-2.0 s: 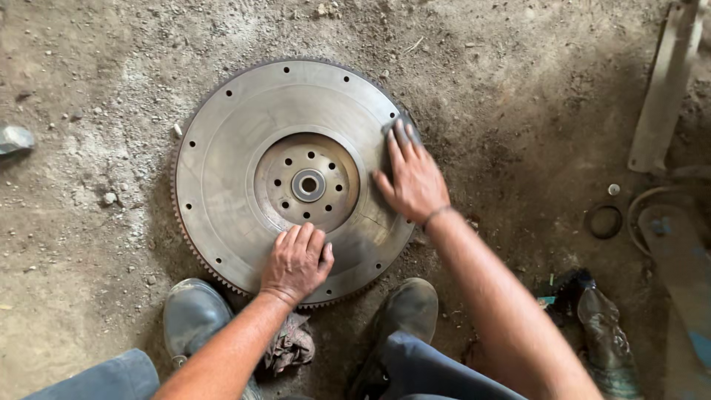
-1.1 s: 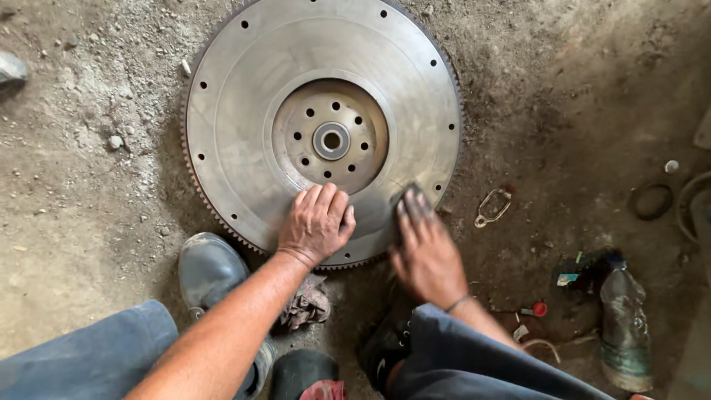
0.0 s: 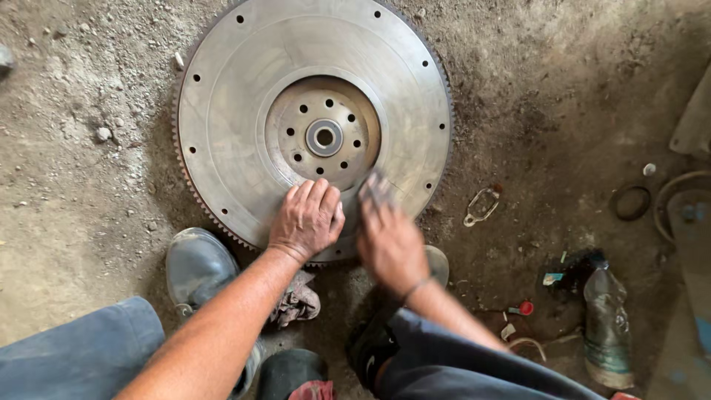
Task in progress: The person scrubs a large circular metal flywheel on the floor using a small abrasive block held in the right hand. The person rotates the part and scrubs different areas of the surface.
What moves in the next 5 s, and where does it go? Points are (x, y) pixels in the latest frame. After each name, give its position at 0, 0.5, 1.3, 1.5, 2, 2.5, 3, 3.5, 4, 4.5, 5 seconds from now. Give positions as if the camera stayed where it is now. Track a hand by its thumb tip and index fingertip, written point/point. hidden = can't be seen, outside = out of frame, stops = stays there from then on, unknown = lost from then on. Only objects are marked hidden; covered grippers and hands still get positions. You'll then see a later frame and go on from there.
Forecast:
small dark gray abrasive block: (372, 189) (374, 194) (394, 113) (380, 186) (392, 146) (391, 112) (387, 111) (404, 124) (436, 150) (431, 168) (428, 184)
right hand: (361, 233)/(369, 185) (361, 236)/(368, 192) (377, 163)/(389, 121) (362, 219)/(374, 180) (373, 188)/(387, 148) (375, 151)/(383, 110) (370, 154)/(379, 112) (381, 172)/(399, 128) (409, 187)/(431, 147) (405, 204)/(427, 163) (396, 220)/(423, 178)

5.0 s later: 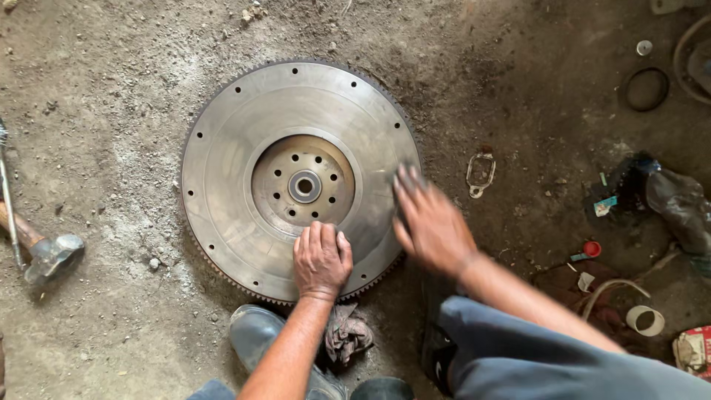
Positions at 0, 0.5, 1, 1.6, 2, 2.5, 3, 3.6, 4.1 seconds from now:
small dark gray abrasive block: (407, 179) (410, 196) (390, 220) (361, 233) (372, 173) (392, 156) (403, 172) (410, 170) (400, 178)
right hand: (394, 223)/(400, 176) (400, 238)/(408, 190) (383, 275)/(382, 222) (370, 276)/(365, 238) (368, 216)/(372, 175) (388, 176)/(386, 158) (392, 172)/(405, 163) (404, 171)/(412, 160) (396, 178)/(403, 176)

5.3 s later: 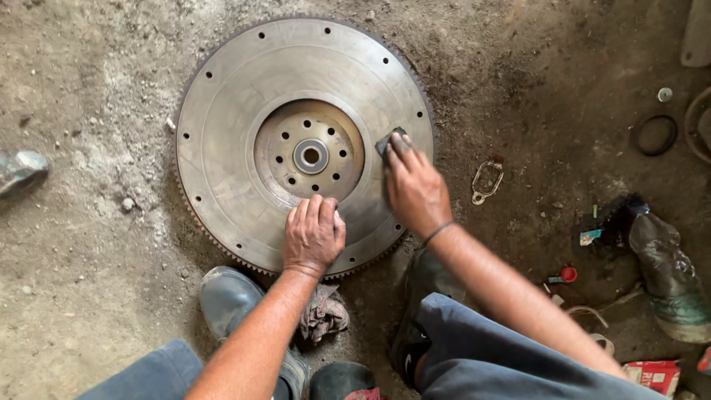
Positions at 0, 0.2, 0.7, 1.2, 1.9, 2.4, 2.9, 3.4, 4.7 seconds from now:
small dark gray abrasive block: (392, 143) (361, 210) (377, 170) (374, 148) (370, 213) (412, 163) (420, 130) (417, 124) (427, 147)
right hand: (391, 165)/(395, 142) (360, 243)/(362, 201) (370, 212)/(373, 168) (367, 194)/(372, 146) (350, 260)/(360, 210) (385, 202)/(410, 158) (395, 168)/(421, 124) (397, 173)/(418, 127) (394, 197)/(425, 137)

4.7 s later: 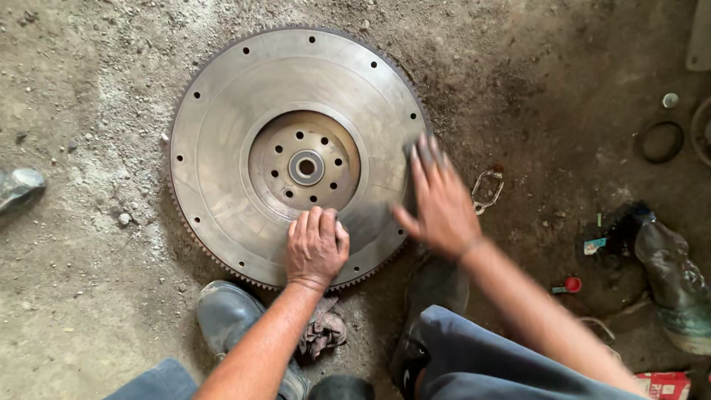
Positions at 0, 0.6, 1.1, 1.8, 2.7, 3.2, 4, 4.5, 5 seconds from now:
small dark gray abrasive block: (420, 152) (386, 160) (373, 197) (380, 75) (395, 87) (392, 91) (393, 91) (413, 136) (399, 203)
left hand: (338, 225)/(331, 215) (338, 224)/(331, 213) (339, 223)/(332, 213) (360, 181)/(347, 168) (359, 188)/(356, 183) (357, 163)/(347, 160) (347, 63)/(359, 47) (395, 97)/(402, 85) (381, 144)/(377, 137)
right hand: (389, 203)/(417, 142) (363, 211)/(379, 153) (362, 243)/(364, 194) (372, 122)/(381, 64) (392, 111)/(399, 76) (392, 114)/(398, 82) (392, 113)/(402, 79) (405, 158)/(424, 128) (391, 228)/(406, 193)

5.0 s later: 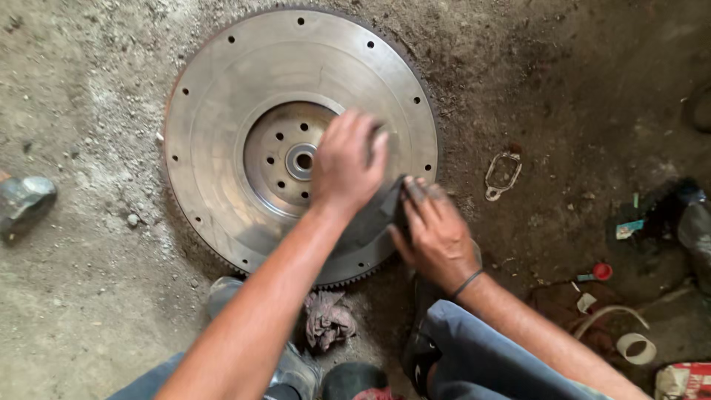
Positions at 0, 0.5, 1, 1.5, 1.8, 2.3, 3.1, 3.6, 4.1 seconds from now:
large circular metal flywheel: (302, 156) (303, 163) (316, 160) (317, 161) (318, 158) (320, 163) (320, 158) (332, 166) (335, 118)
small dark gray abrasive block: (402, 199) (398, 125) (384, 151) (394, 135) (390, 202) (397, 159) (423, 199) (413, 221) (412, 183)
left hand: (380, 137)/(376, 130) (349, 206)/(337, 213) (346, 216)/(335, 219) (348, 217)/(336, 219) (347, 217)/(335, 219) (350, 218)/(337, 220) (351, 217)/(340, 218) (361, 218)/(348, 216) (388, 165)/(378, 174)
right hand: (393, 226)/(410, 188) (379, 151)/(392, 116) (377, 185)/(374, 147) (380, 181)/(387, 128) (374, 248)/(381, 196) (376, 206)/(390, 150) (399, 237)/(416, 191) (392, 267)/(404, 221) (398, 220)/(401, 180)

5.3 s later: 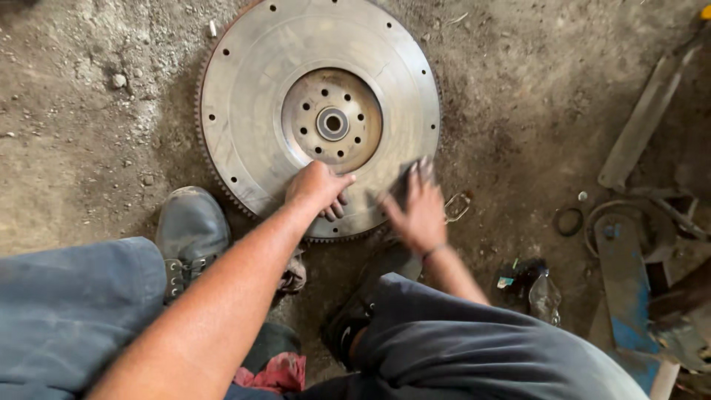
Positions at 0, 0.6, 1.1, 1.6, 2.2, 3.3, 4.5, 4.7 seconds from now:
large circular metal flywheel: (329, 120) (326, 120) (322, 119) (322, 122) (321, 125) (325, 118) (336, 170) (336, 176)
small dark gray abrasive block: (418, 173) (417, 158) (411, 164) (394, 198) (412, 167) (400, 195) hidden hidden
left hand: (355, 176)/(343, 201) (351, 175)/(340, 199) (349, 173)/(337, 197) (348, 174)/(336, 197) (349, 177)/(338, 201) (353, 173)/(340, 197) (354, 214)/(336, 212) (352, 215)/(335, 207)
right hand: (379, 196)/(420, 162) (386, 182)/(419, 151) (382, 186)/(414, 152) (362, 228)/(396, 189) (401, 186)/(414, 162) (393, 199)/(404, 198) (388, 206)/(399, 196) (383, 189)/(396, 179)

